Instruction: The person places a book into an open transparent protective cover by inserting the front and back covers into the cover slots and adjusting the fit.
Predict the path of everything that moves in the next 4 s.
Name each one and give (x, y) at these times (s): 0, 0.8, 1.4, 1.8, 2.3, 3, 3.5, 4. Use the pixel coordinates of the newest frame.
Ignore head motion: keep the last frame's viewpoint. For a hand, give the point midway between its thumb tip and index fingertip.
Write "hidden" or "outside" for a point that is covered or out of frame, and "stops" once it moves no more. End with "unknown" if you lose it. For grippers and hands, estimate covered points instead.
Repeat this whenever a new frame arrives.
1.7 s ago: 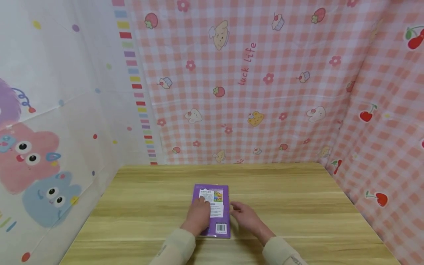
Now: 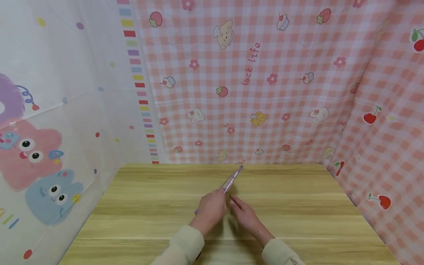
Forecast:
purple children's book: (223, 190) (233, 202) (231, 210) (227, 213) stops
left hand: (222, 195) (217, 190) (212, 197) (223, 209) (221, 214) stops
right hand: (229, 195) (251, 194) (248, 198) (242, 201) (231, 210) stops

